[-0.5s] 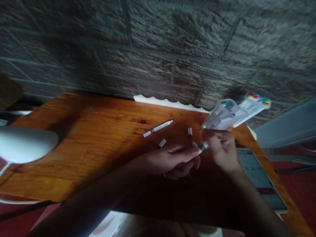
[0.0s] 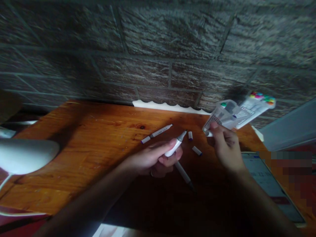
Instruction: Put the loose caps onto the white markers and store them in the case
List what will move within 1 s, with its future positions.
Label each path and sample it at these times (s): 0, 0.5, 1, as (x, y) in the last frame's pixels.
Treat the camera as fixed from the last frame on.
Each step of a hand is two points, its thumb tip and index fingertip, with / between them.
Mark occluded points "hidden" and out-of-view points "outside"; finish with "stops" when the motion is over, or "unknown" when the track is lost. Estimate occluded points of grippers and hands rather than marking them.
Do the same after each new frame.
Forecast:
white marker: (174, 146) (177, 155) (182, 162)
white marker cap: (210, 134) (190, 142) (192, 157)
left hand: (176, 140)/(174, 160) (183, 149)/(180, 168) (188, 162)/(182, 176)
right hand: (209, 125)/(211, 141) (194, 140)/(189, 138) (186, 144)/(195, 163)

